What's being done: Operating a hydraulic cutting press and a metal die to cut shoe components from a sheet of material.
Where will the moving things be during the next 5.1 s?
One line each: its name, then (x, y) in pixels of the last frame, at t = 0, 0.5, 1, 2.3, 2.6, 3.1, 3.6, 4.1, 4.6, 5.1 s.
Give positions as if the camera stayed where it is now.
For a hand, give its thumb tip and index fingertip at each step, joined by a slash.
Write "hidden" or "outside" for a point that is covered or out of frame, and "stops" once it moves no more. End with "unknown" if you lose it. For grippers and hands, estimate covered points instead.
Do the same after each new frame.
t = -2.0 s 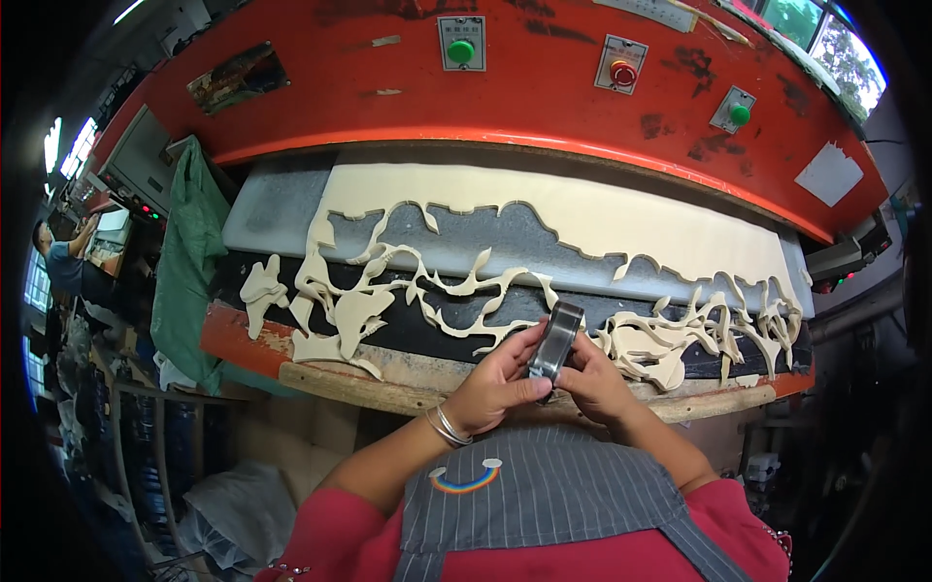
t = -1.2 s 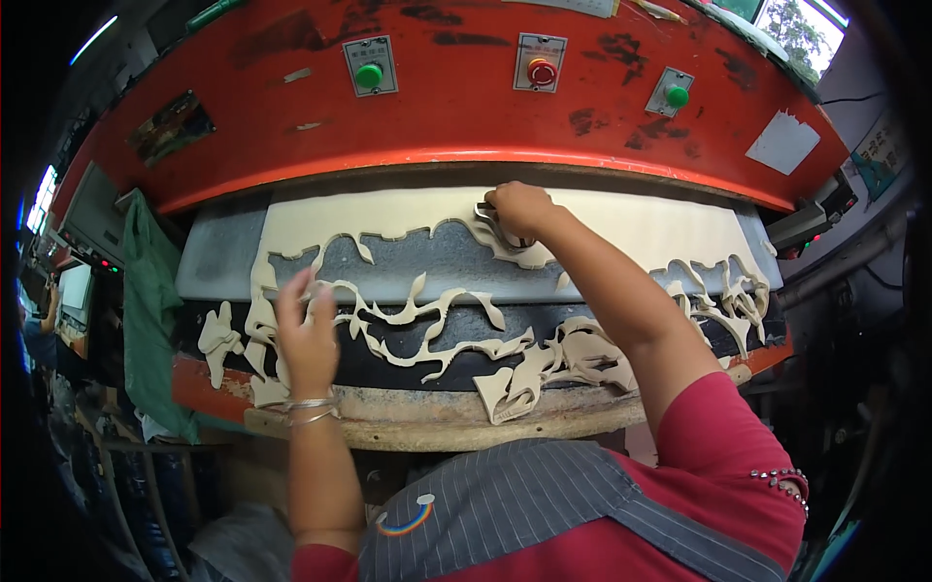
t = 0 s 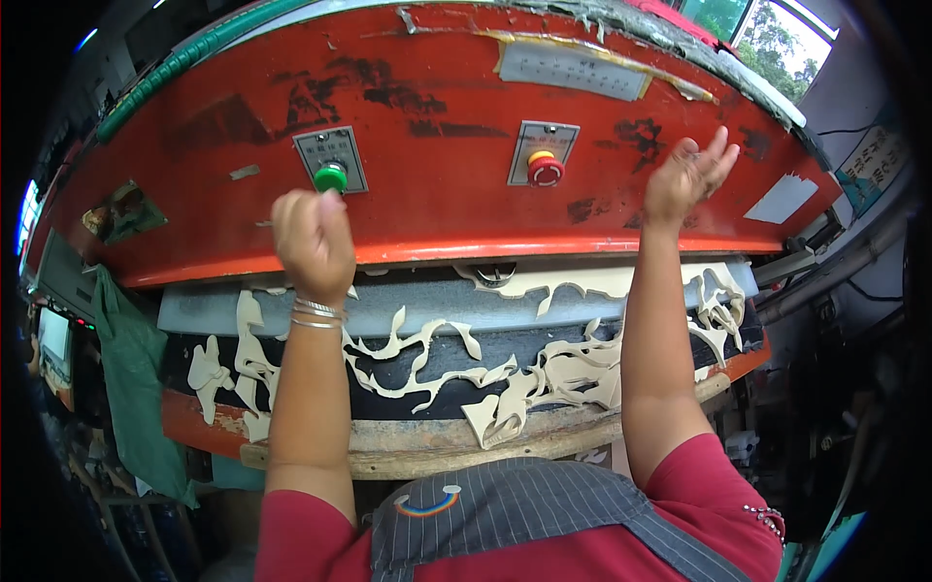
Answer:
metal cutting die: (495, 272) (495, 272) (495, 272) (542, 415) (528, 415) (533, 249) (536, 260) (549, 269) hidden hidden
sliding press table with wooden edge: (473, 441) (492, 452) (501, 446) (522, 440) (522, 440) (522, 440) (522, 440) (522, 440) (522, 440) (468, 458)
cream cut shoe piece: hidden hidden hidden hidden (491, 405) (435, 398) (386, 389) stops
left hand: (344, 190)/(341, 205) (472, 450)/(464, 452) (475, 448)/(464, 453) (538, 420)/(536, 392) (482, 394)/(491, 383) (432, 331)/(405, 307) (504, 293)/(495, 282) (424, 243)/(414, 238) (458, 448)/(458, 455) (435, 474)/(432, 472)
right hand: (668, 140)/(710, 133) (538, 466)/(532, 423) (545, 461)/(536, 436) (539, 405)/(536, 387) (513, 394)/(510, 369) (534, 247)/(562, 229) (563, 285)/(565, 252) (630, 228)/(663, 198) (590, 336)/(602, 306) (544, 457)/(541, 425)

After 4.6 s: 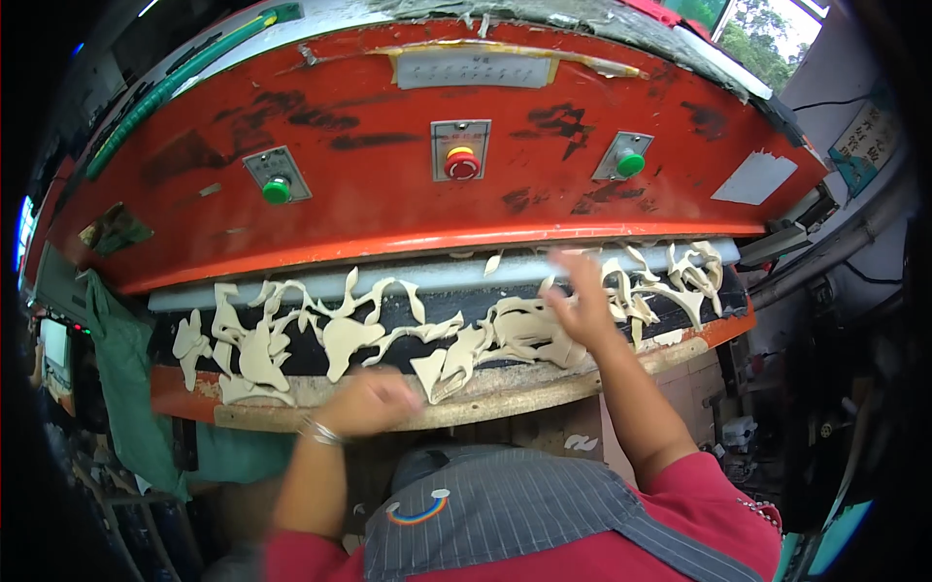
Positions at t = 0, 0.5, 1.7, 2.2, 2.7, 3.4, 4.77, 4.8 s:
metal cutting die: hidden hidden (486, 235) (536, 335) (568, 356) (548, 197) (553, 215) (553, 215)
sliding press table with wooden edge: (466, 407) (425, 416) (492, 399) stops
large cream material sheet: (509, 232) (509, 232) (509, 232) (509, 232) (509, 232) (512, 183) (553, 188) (553, 188)
cream cut shoe piece: hidden hidden hidden hidden (500, 325) (340, 342) stops
left hand: (409, 404)/(410, 411) (411, 433)/(409, 431) (436, 301)/(447, 291) (530, 359)/(532, 322) (493, 316)/(512, 310) (500, 227)/(490, 199) (302, 201)/(297, 200) (288, 187)/(289, 192)
right hand: (549, 293)/(562, 262) (503, 419)/(500, 385) (503, 244)/(480, 235) (540, 346)/(527, 305) (548, 338)/(544, 315) (550, 201)/(551, 178) (572, 205)/(598, 175) (582, 184)/(610, 159)

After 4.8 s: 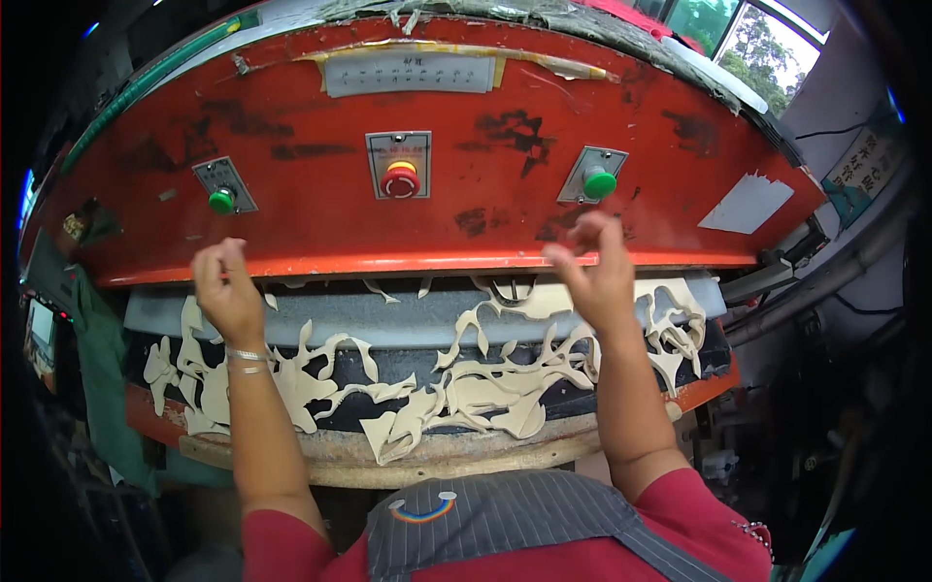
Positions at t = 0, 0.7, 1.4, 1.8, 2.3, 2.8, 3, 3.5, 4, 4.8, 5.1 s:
metal cutting die: (510, 288) (504, 284) (499, 281) (511, 365) (547, 432) (553, 269) (550, 273) (563, 275) hidden hidden hidden
sliding press table with wooden edge: (430, 466) (461, 462) (450, 451) (450, 451) (450, 451) (450, 451) (450, 451) (450, 451) (450, 451) (457, 452) (446, 458)
cream cut shoe piece: hidden hidden hidden hidden (517, 419) (382, 394) stops
left hand: (236, 249)/(239, 251) (484, 468)/(474, 456) (501, 418)/(495, 407) (506, 396)/(515, 361) (516, 409)/(526, 393) (468, 335)/(445, 308) (523, 312)/(511, 295) (529, 307)/(522, 297) (237, 214)/(250, 213) (514, 455)/(505, 448) (507, 456)/(496, 452)
right hand: (543, 256)/(579, 226) (527, 476)/(522, 446) (511, 309)/(501, 263) (525, 409)/(528, 337) (541, 406)/(537, 397) (565, 263)/(572, 260) (573, 285)/(577, 261) (583, 301)/(587, 272) (584, 231)/(601, 189) (558, 461)/(553, 431) (554, 463)/(545, 435)

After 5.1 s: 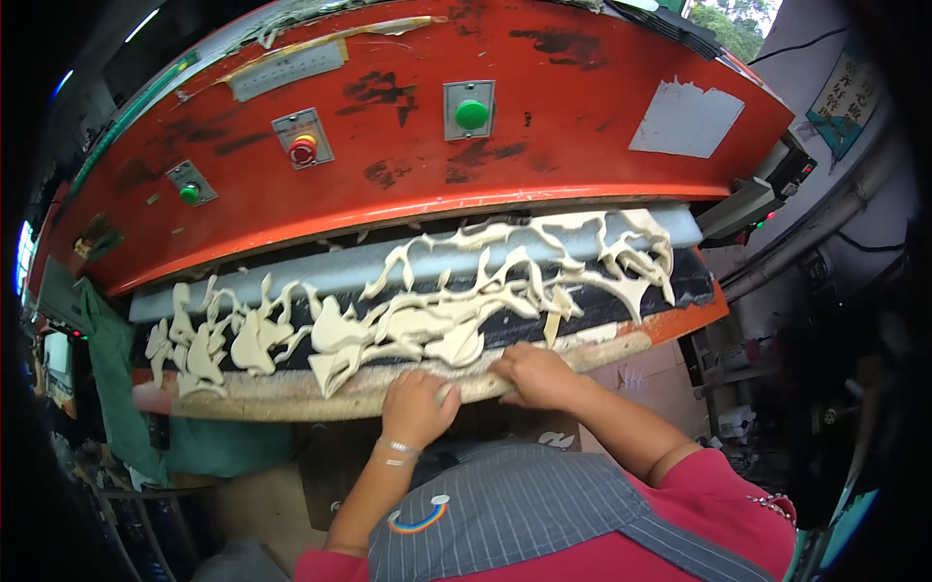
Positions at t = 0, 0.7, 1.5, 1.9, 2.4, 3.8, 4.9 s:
metal cutting die: hidden (474, 330) (516, 358) (522, 205) (535, 207) hidden (509, 308)
sliding press table with wooden edge: (408, 396) (413, 397) (413, 397) (413, 397) (413, 397) (422, 397) (427, 405)
cream cut shoe piece: hidden hidden (472, 337) (331, 338) (322, 345) stops
left hand: (452, 388)/(443, 384) (451, 304)/(478, 303) (451, 340)/(463, 321) (314, 337)/(299, 330) (292, 336)/(277, 324) (494, 392)/(482, 380) (519, 348)/(510, 306)
right hand: (507, 397)/(497, 368) (498, 340)/(474, 341) (503, 344)/(497, 330) (526, 201)/(526, 186) (538, 242)/(553, 214) (519, 399)/(516, 375) (519, 340)/(519, 272)

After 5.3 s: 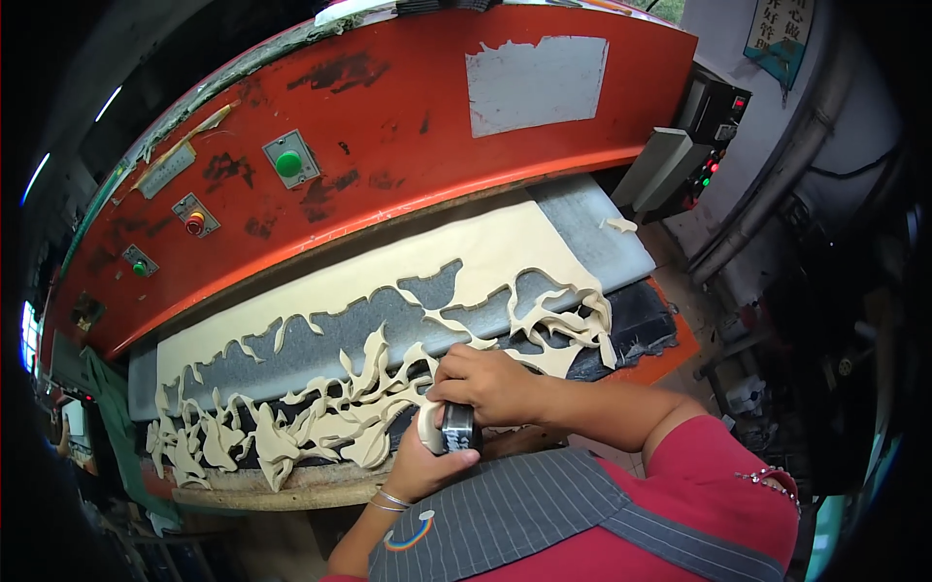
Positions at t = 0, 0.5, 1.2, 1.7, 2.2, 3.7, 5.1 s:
metal cutting die: (457, 426) (480, 277) (488, 268) (492, 267) (479, 266) (479, 266) (492, 464)
sliding press table with wooden edge: (349, 490) (349, 490) (349, 490) (349, 490) (349, 490) (379, 481) (412, 493)
cream cut shoe piece: (431, 426) (268, 446) stops
left hand: (467, 450)/(456, 403) (326, 386)/(301, 379) (472, 309)/(463, 297) (469, 306)/(468, 297) (376, 303)/(364, 287) (403, 475)/(392, 476) (500, 466)/(488, 430)
right hand: (458, 405)/(442, 397) (487, 272)/(495, 267) (532, 280)/(521, 252) (538, 277)/(526, 250) (524, 267)/(526, 234) (458, 385)/(435, 370) (487, 445)/(476, 432)

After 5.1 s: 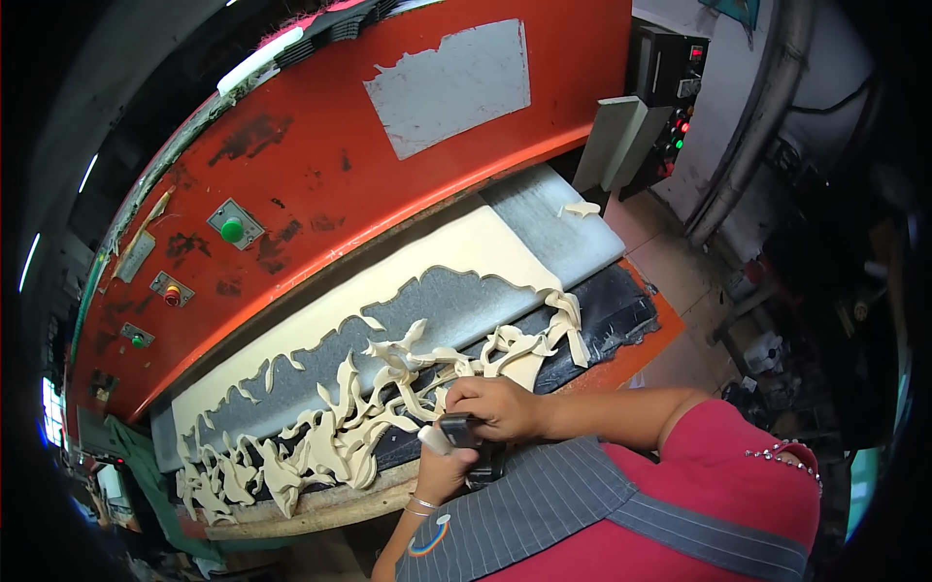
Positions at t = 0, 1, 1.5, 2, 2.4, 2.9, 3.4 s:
metal cutting die: (469, 444) (484, 247) (485, 252) (486, 253) (474, 252) hidden hidden
sliding press table with wooden edge: (379, 499) (379, 499) (379, 499) (379, 499) (379, 499) (379, 499) (359, 496)
cream cut shoe piece: (435, 439) (275, 479) stops
left hand: (480, 445)/(467, 413) (402, 312)/(391, 299) (453, 272)/(444, 266) (457, 272)/(451, 266) (404, 291)/(389, 270) (135, 423)/(120, 423) (375, 485)/(372, 476)
right hand: (466, 427)/(452, 415) (497, 263)/(514, 218) (502, 288)/(507, 210) (505, 283)/(512, 209) (494, 288)/(498, 214) (209, 321)/(212, 296) (458, 492)/(440, 456)

